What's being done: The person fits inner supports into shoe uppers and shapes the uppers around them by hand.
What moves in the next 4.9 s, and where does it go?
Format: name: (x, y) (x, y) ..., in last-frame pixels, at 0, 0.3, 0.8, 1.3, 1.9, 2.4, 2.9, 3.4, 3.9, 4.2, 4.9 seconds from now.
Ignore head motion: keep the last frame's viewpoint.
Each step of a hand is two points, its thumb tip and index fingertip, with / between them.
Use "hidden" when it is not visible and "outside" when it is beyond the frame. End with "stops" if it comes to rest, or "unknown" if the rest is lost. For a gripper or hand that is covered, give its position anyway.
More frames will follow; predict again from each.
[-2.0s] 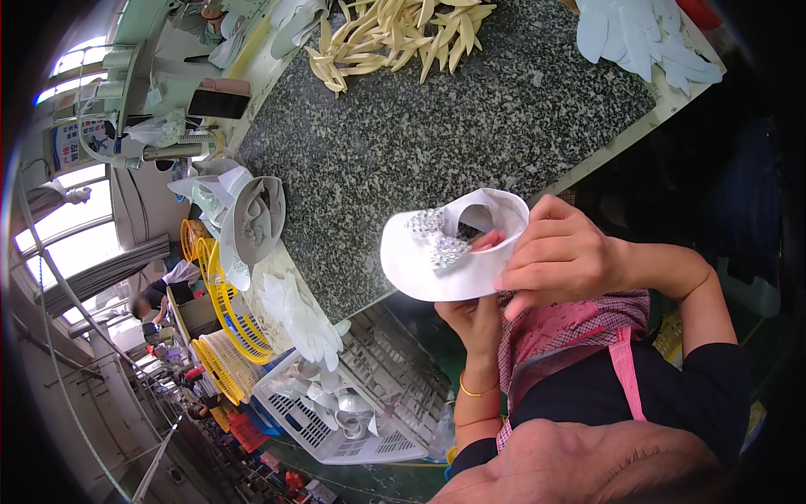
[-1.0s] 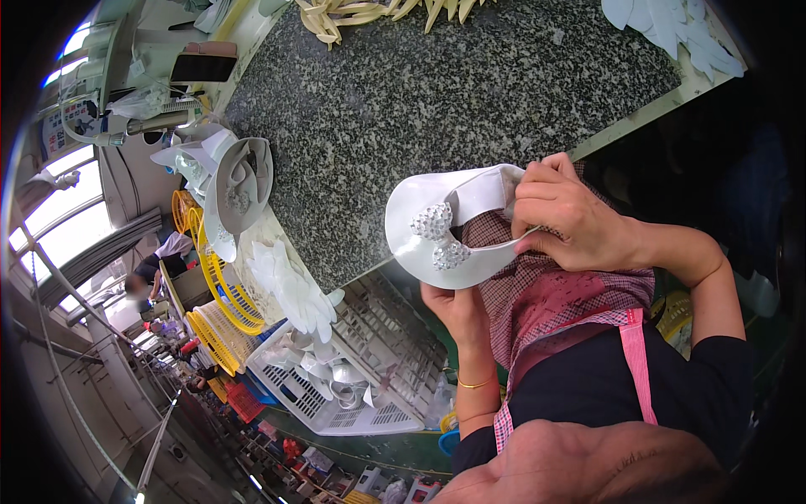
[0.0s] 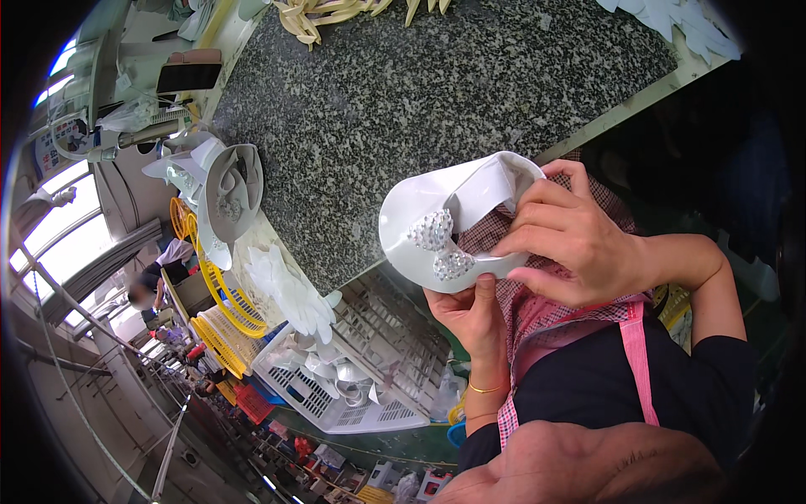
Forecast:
white shoe upper with rhinestone bow: (456, 222) (457, 217) (456, 214) (451, 195) (479, 209) (482, 222) (473, 224) (472, 219) (483, 226) (459, 213) (460, 216)
left hand: (487, 273)/(440, 250) (474, 274)/(445, 254) (469, 271)/(442, 249) (427, 267)/(445, 227) (494, 248)/(473, 231) (479, 295)/(480, 244) (508, 266)/(483, 245) (513, 262)/(490, 244) (498, 277)/(473, 240) (498, 262)/(455, 242) (500, 258)/(454, 251)
right hand: (518, 261)/(518, 253) (516, 242)/(510, 236) (515, 237)/(506, 237) (509, 197)/(504, 203) (540, 265)/(533, 260) (547, 268)/(543, 274) (520, 240)/(509, 225) (526, 254)/(518, 237) (525, 257)/(522, 241) (522, 264)/(508, 232) (507, 248)/(501, 236)

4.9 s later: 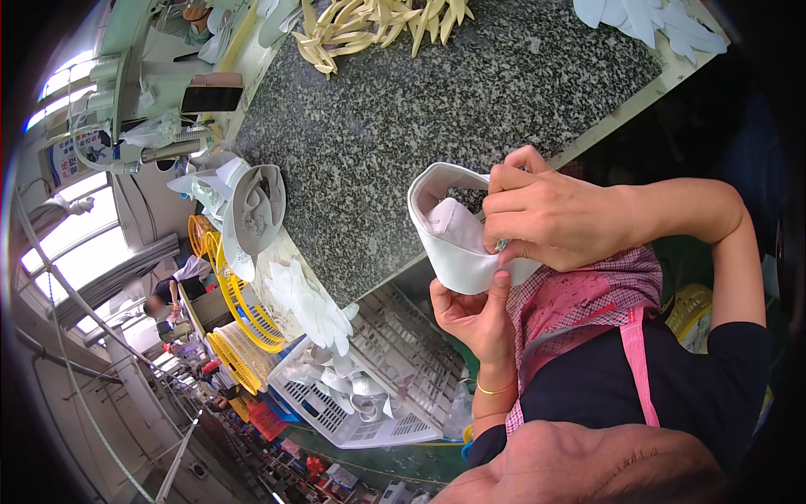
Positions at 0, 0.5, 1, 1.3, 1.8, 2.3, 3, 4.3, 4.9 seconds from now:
white shoe upper with rhinestone bow: (466, 229) (461, 224) (469, 213) (476, 220) (480, 218) (481, 213) (478, 224) (452, 211) (458, 215)
left hand: (504, 267)/(462, 262) (481, 258)/(459, 248) (481, 247)/(451, 222) (474, 249)/(462, 214) (487, 251)/(480, 221) (486, 262)/(482, 238) (486, 262)/(477, 239) (436, 278)/(434, 228) (448, 291)/(432, 238)
right hand: (509, 257)/(503, 246) (506, 250)/(501, 242) (486, 225)/(473, 201) (478, 225)/(480, 205) (487, 218)/(481, 199) (516, 264)/(518, 244) (516, 267)/(518, 253) (489, 248)/(487, 241) (506, 247)/(505, 240)

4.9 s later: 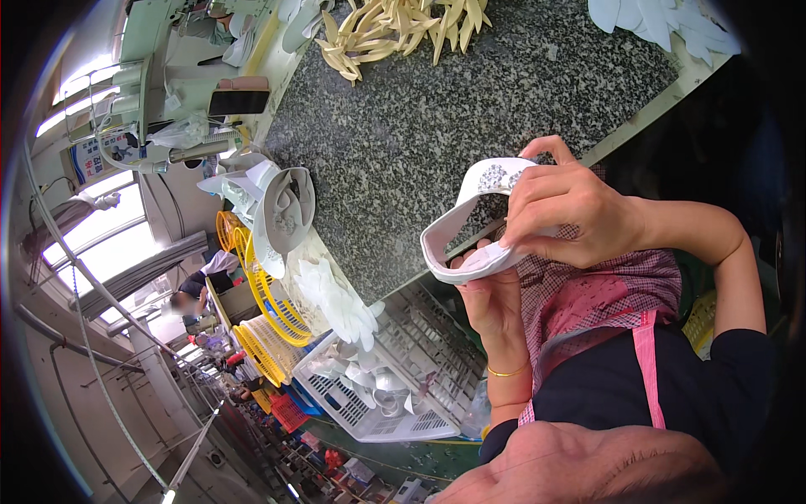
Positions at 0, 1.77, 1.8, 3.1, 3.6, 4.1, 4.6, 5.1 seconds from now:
white shoe upper with rhinestone bow: (479, 219) (505, 221) (506, 217) (518, 222) (520, 214) (529, 210) (533, 207) (534, 216)
left hand: (469, 292)/(455, 240) (515, 286)/(489, 230) (513, 285)/(491, 231) (514, 292)/(493, 245) (532, 278)/(503, 231) (516, 288)/(516, 237) (537, 291)/(523, 245) (546, 304)/(510, 268)
right hand: (523, 251)/(522, 245) (517, 242)/(515, 230) (526, 243)/(522, 231) (550, 271)/(550, 257) (549, 274)/(553, 259) (557, 279)/(559, 263) (555, 283)/(558, 266) (574, 277)/(570, 269)

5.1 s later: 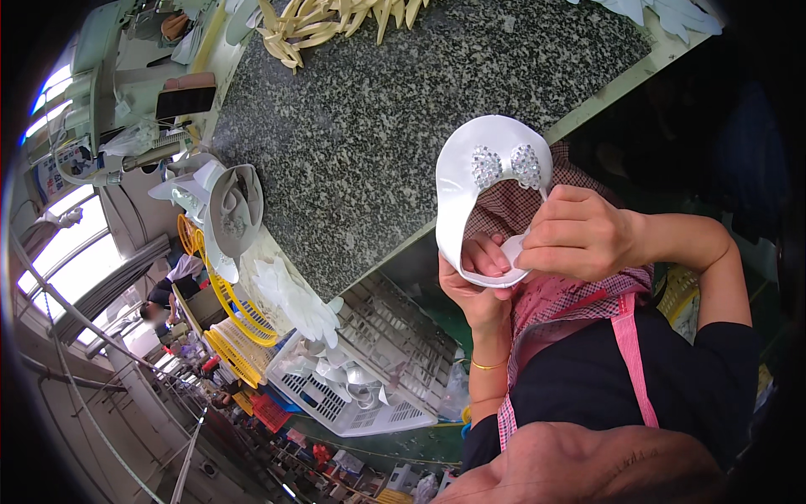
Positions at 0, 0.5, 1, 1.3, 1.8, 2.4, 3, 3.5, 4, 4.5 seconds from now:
white shoe upper with rhinestone bow: (491, 199) (467, 191) (433, 185) (410, 177) (387, 180) (386, 174) (419, 120) (446, 139) (436, 134) (440, 148)
left hand: (509, 295)/(468, 256) (495, 284)/(449, 257) (395, 237)/(389, 196) (369, 223)/(371, 183) (368, 216)/(367, 170) (356, 207)/(356, 165) (445, 186)/(439, 165) (451, 205)/(443, 165) (440, 187)/(430, 180) (445, 199)/(434, 169)
right hand: (539, 263)/(534, 255) (523, 245)/(527, 239) (477, 210)/(475, 187) (428, 176)/(438, 172) (389, 160)/(400, 164) (402, 167)/(427, 169) (479, 156)/(441, 152) (496, 155)/(469, 150) (486, 155)/(464, 145) (490, 157)/(470, 150)

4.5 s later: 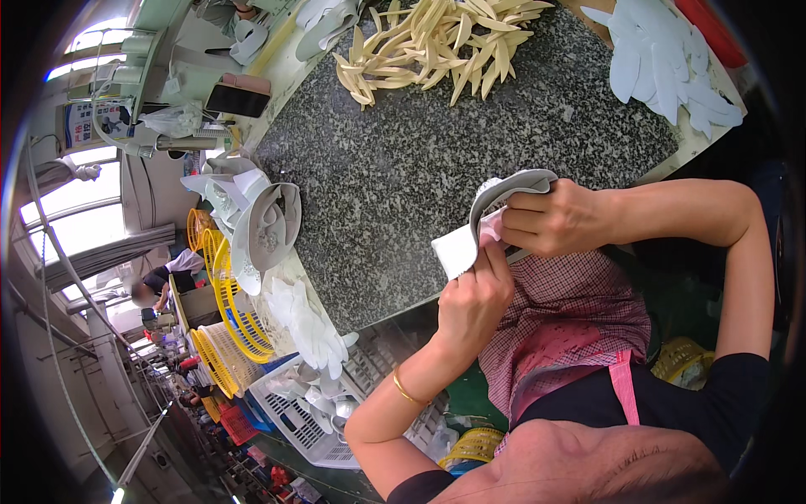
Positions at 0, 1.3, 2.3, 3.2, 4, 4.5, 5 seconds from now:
white shoe upper with rhinestone bow: (486, 214) (472, 217) (398, 252) (394, 270) (398, 254) (410, 257) (417, 258)
left hand: (480, 261)/(477, 232) (470, 267)/(461, 244) (442, 286)/(436, 279) (421, 290)/(415, 279) (417, 280)/(405, 277) (415, 304)/(419, 284) (417, 308)/(420, 291)
right hand: (528, 230)/(512, 221) (500, 241)/(483, 229) (491, 263)/(490, 253) (463, 267)/(433, 256) (449, 262)/(437, 257) (477, 278)/(444, 264) (482, 284)/(459, 272)

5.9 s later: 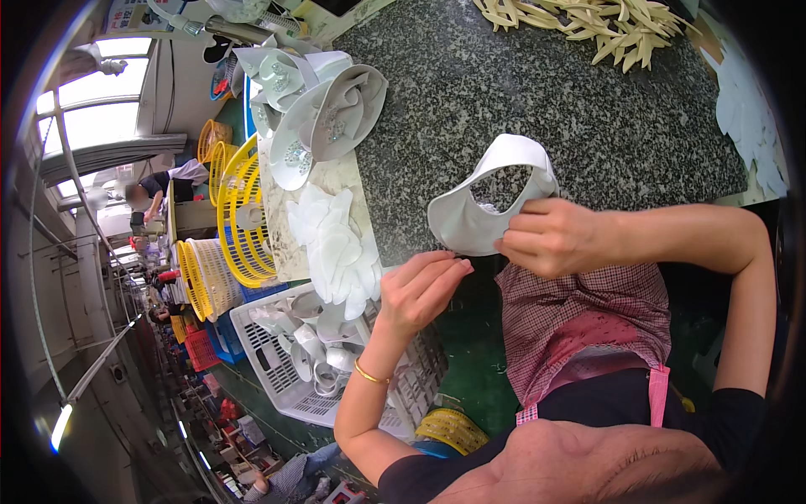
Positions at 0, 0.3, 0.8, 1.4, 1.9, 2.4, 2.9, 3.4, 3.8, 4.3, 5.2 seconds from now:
white shoe upper with rhinestone bow: (494, 199) (517, 172) (517, 156) (512, 153) (515, 162) (525, 167) (547, 167) (554, 169) (558, 186) (567, 186) (585, 172)
left hand: (459, 269)/(465, 261) (495, 239)/(509, 212) (532, 208)/(527, 180) (541, 196)/(523, 178) (514, 214)/(523, 190) (514, 238)/(519, 219) (531, 208)/(547, 188) (556, 227)/(537, 218) (569, 234)/(555, 234) (580, 243)/(566, 248) (568, 242)/(564, 199)
right hand: (533, 253)/(524, 243) (576, 180)/(567, 178) (584, 200)/(553, 185) (558, 175)/(549, 166) (572, 200)/(547, 185) (608, 209)/(582, 200) (594, 168)/(572, 166) (567, 176)/(544, 146) (566, 160)/(554, 172) (586, 166)/(573, 192) (627, 124)/(615, 159)

